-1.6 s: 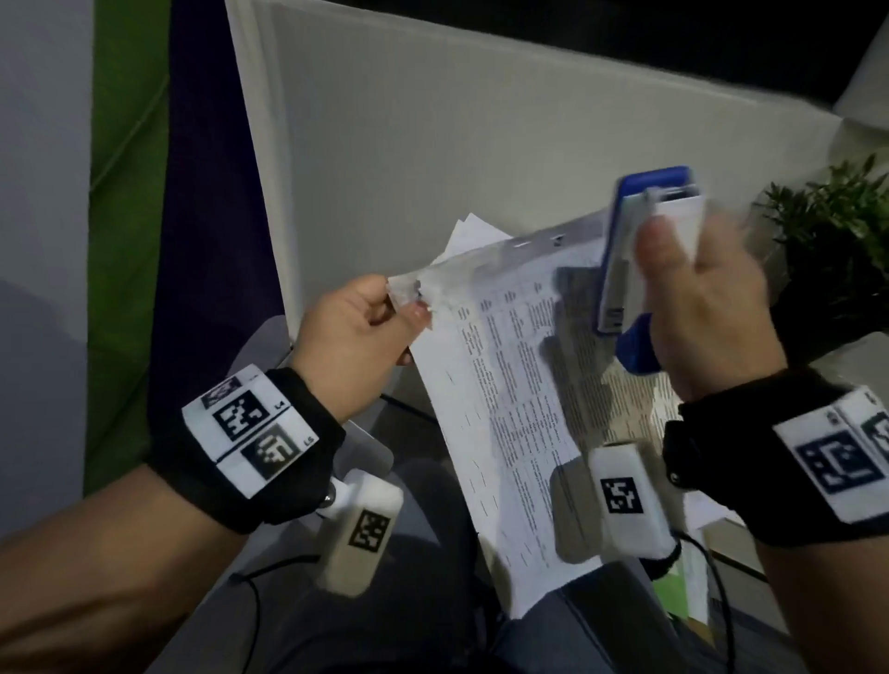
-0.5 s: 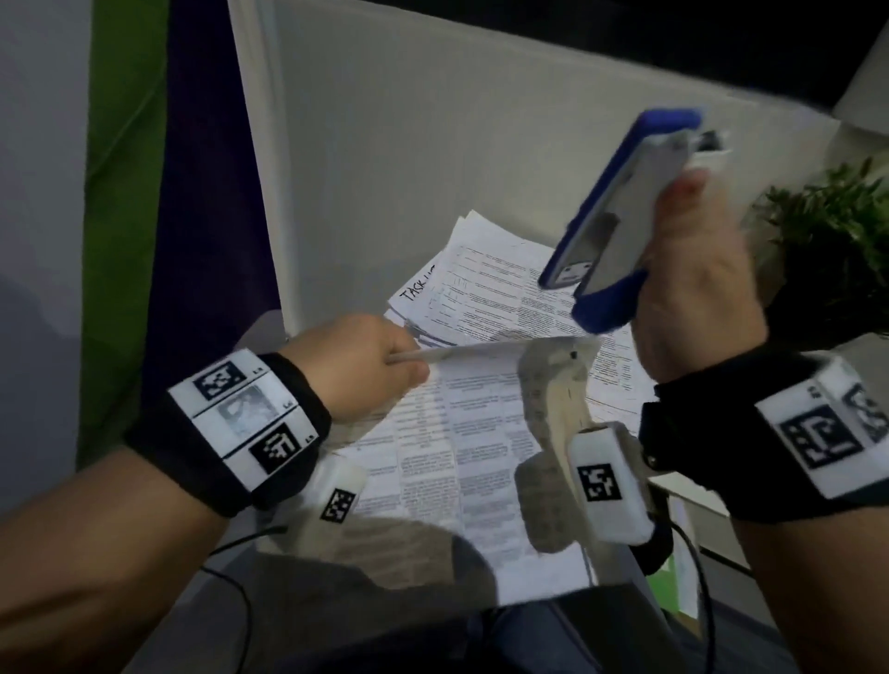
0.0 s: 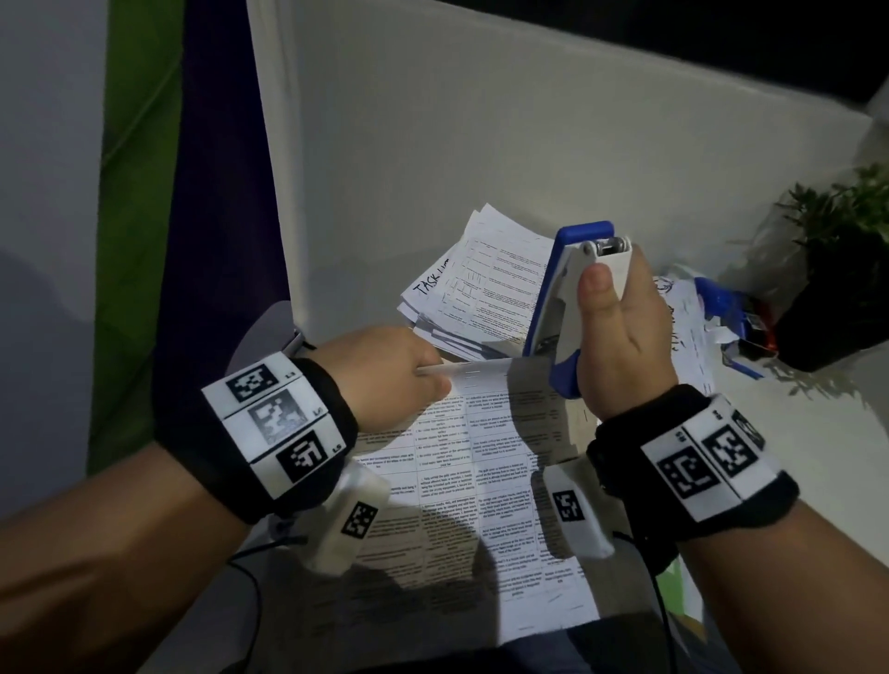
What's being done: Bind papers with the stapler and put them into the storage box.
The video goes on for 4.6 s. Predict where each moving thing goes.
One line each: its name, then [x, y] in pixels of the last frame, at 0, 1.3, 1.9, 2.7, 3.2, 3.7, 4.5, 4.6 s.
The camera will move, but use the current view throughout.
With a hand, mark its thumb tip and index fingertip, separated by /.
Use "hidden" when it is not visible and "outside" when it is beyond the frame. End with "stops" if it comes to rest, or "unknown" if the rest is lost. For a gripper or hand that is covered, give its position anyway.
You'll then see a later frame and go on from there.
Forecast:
blue and white stapler: [569, 299] [630, 321] [598, 386] [662, 305] [568, 309] [543, 308] [548, 331] [598, 317]
crumpled set of printed sheets: [465, 493] [462, 475] [501, 507] [477, 486] [483, 496] [463, 518] [450, 496] [445, 483]
left hand: [451, 377]/[434, 397] [439, 373]/[427, 392] [494, 430]/[524, 398] [471, 363]/[465, 378] [505, 364]/[494, 384] [574, 424]/[519, 361] [489, 393]/[480, 371] [468, 376]/[468, 357]
right hand: [597, 261]/[573, 268] [708, 215]/[609, 280] [655, 329]/[582, 346] [761, 235]/[644, 242] [590, 252]/[569, 273] [565, 250]/[543, 273] [583, 286]/[557, 293] [656, 270]/[607, 275]

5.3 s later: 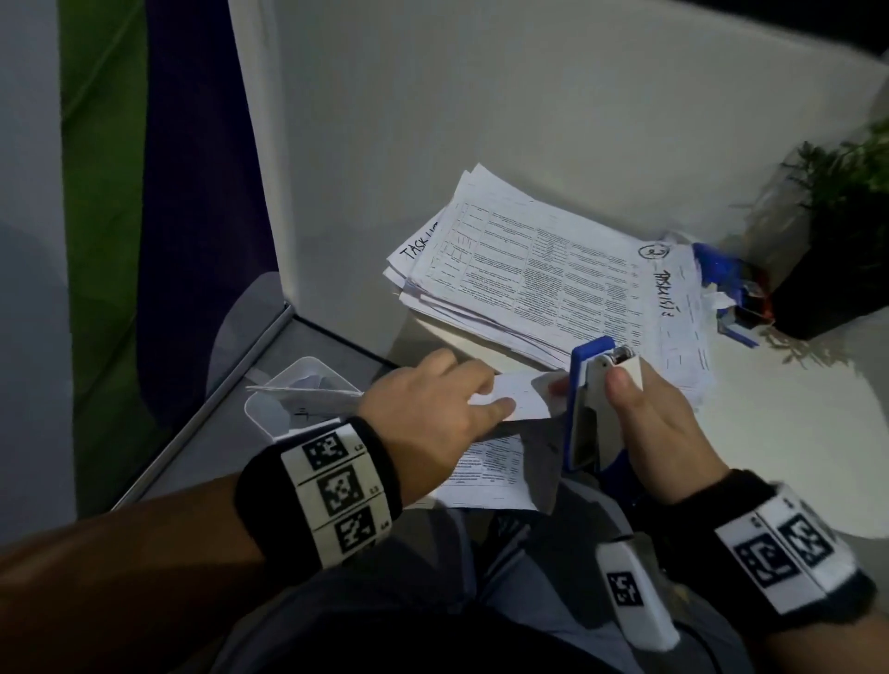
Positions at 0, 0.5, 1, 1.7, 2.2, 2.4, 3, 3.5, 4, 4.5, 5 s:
blue and white stapler: [594, 406] [674, 303] [552, 269] [535, 266] [531, 269] [653, 225] [561, 401] [566, 407] [634, 241] [543, 285] [528, 285]
crumpled set of printed sheets: [486, 452] [458, 415] [435, 448] [437, 479] [425, 453] [418, 431] [446, 455] [470, 452] [465, 436] [440, 461] [429, 491]
left hand: [466, 417]/[500, 411] [468, 307]/[471, 316] [489, 319]/[490, 321] [559, 394]/[497, 349] [497, 376]/[486, 339] [450, 341]/[453, 306] [455, 387]/[470, 388] [453, 419]/[467, 411] [489, 349]/[483, 348] [512, 328]/[495, 345] [542, 394]/[485, 375]
right hand: [615, 362]/[562, 370] [751, 255]/[656, 238] [595, 203]/[556, 233] [583, 202]/[543, 227] [580, 175]/[526, 215] [759, 136]/[650, 156] [579, 347]/[540, 347] [591, 358]/[543, 360] [752, 139]/[633, 174] [588, 209]/[544, 245] [571, 209]/[535, 255]

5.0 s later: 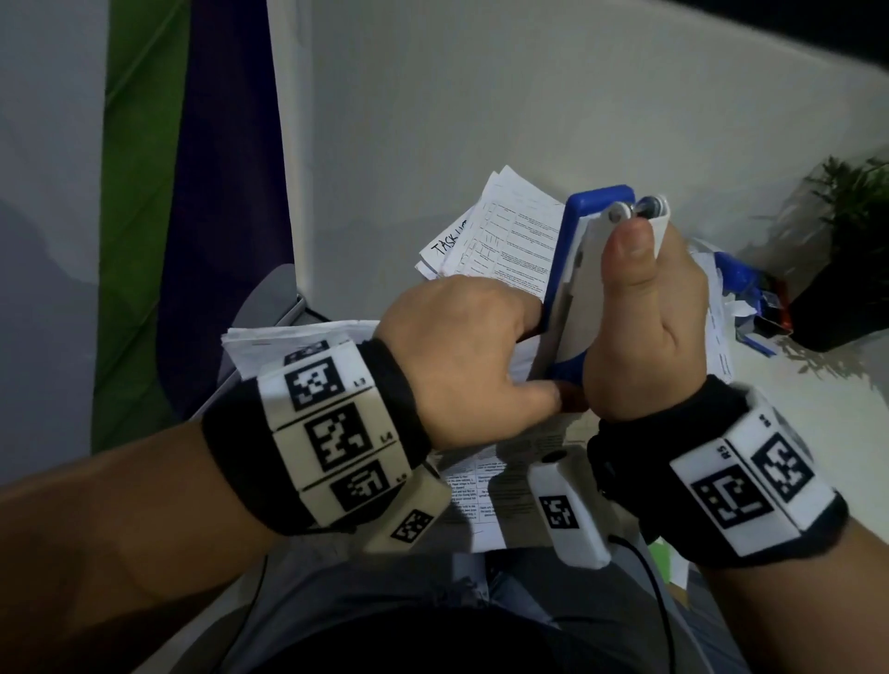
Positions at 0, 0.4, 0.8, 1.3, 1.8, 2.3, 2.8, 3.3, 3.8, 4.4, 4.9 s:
blue and white stapler: [583, 278] [654, 275] [621, 316] [595, 362] [570, 311] stops
crumpled set of printed sheets: [472, 472] [469, 419] [498, 345] [490, 390] [311, 231] [295, 298] [290, 326] [299, 337] [309, 360] [309, 352] [321, 374]
left hand: [587, 384]/[526, 365] [497, 334]/[478, 327] [464, 294]/[491, 291] [441, 336]/[464, 340] [204, 188]/[206, 181] [242, 302]/[227, 280] [268, 331]/[241, 281] [299, 359]/[273, 304] [314, 375]/[291, 313] [304, 357]/[298, 324] [332, 416]/[318, 360]
right hand: [635, 207]/[589, 250] [744, 192]/[662, 213] [673, 232]/[583, 263] [621, 302]/[570, 322] [624, 247]/[572, 271] [635, 247]/[568, 262] [632, 250]/[565, 263] [633, 252]/[573, 262] [636, 241]/[567, 262] [630, 244]/[567, 267] [631, 249]/[570, 257]

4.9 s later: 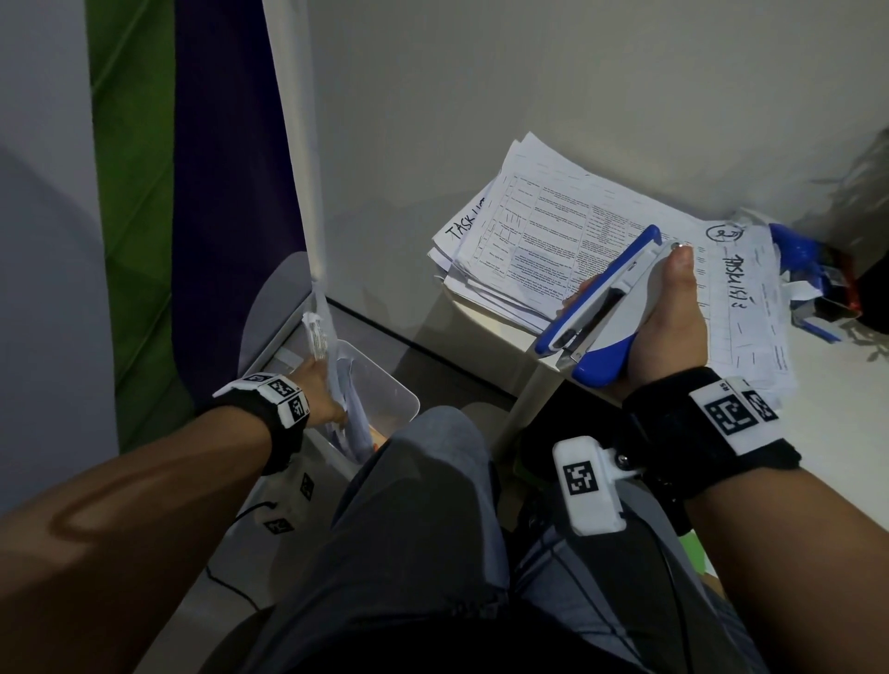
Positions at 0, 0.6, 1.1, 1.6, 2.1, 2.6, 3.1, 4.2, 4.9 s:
blue and white stapler: [604, 308] [605, 309] [620, 299] [655, 329] [740, 300] outside [789, 150] [722, 192] [755, 272]
crumpled set of printed sheets: [331, 378] [356, 422] stops
printed sheets marked TASKLIST with a circled number: [608, 250] [608, 250] [608, 250] [625, 259] [610, 193] [529, 399] [538, 409] [554, 448] [541, 398]
left hand: [348, 415]/[331, 356] [373, 344]/[366, 358] [491, 272]/[459, 245] [496, 254]/[487, 238] [480, 179]/[506, 141] [463, 249]/[508, 223] [519, 251]/[562, 226] [696, 347]/[612, 306] [540, 259]/[551, 235]
right hand: [678, 233]/[601, 240] [684, 238]/[599, 244] [690, 231]/[623, 232] [734, 267]/[674, 263] [865, 220]/[745, 218] outside outside/[831, 80] [853, 87]/[758, 140] outside/[766, 190]

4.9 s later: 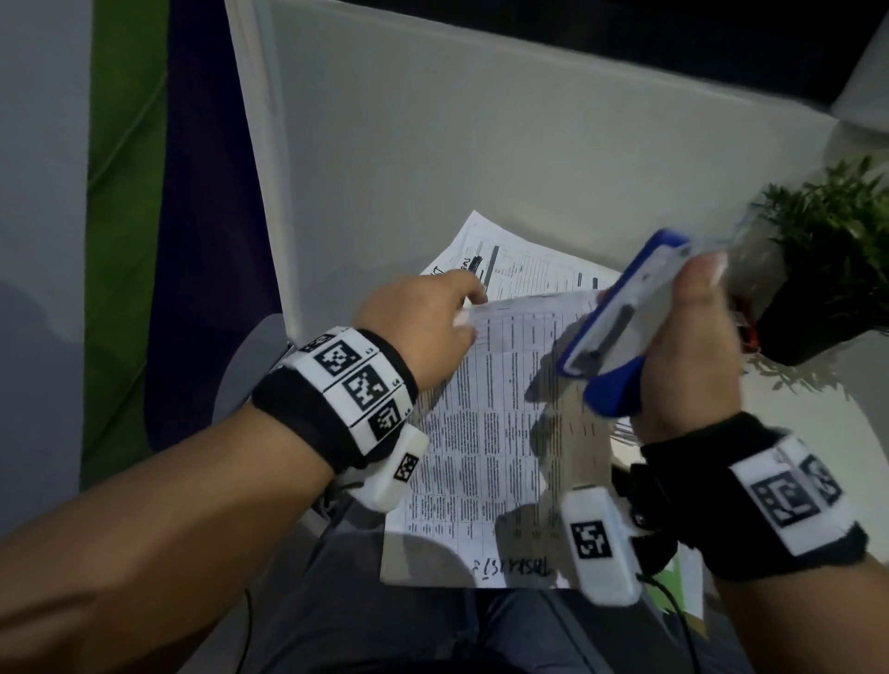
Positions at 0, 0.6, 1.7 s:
blue and white stapler: [628, 322] [612, 394] [548, 282]
printed sheets marked TASKLIST with a circled number: [493, 438] [509, 469] [472, 446]
left hand: [477, 317]/[485, 296] [493, 402]/[498, 414] [499, 339]/[493, 352]
right hand: [715, 227]/[632, 260] [682, 348]/[632, 343] [583, 230]/[565, 258]

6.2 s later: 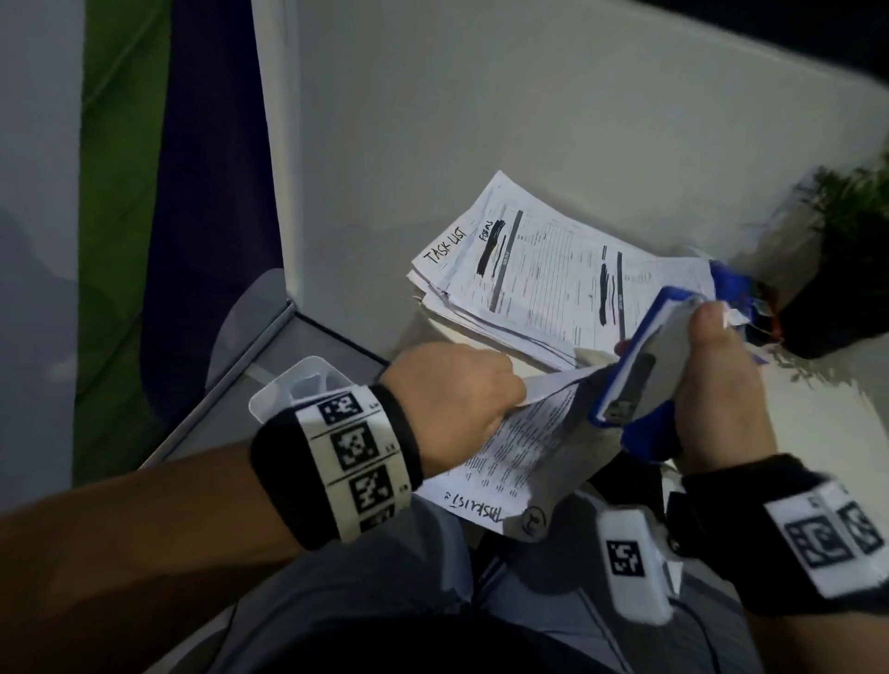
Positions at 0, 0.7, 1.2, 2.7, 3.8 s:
blue and white stapler: [645, 372] [646, 412] hidden [763, 266] [713, 357]
printed sheets marked TASKLIST with a circled number: [528, 445] [541, 453] [521, 390] [512, 379] [567, 440]
left hand: [499, 402]/[497, 416] [512, 469]/[531, 440] [468, 283]/[471, 276] [463, 259]/[450, 262] [523, 511]/[559, 516]
right hand: [714, 284]/[637, 302] [695, 375]/[631, 363] unknown

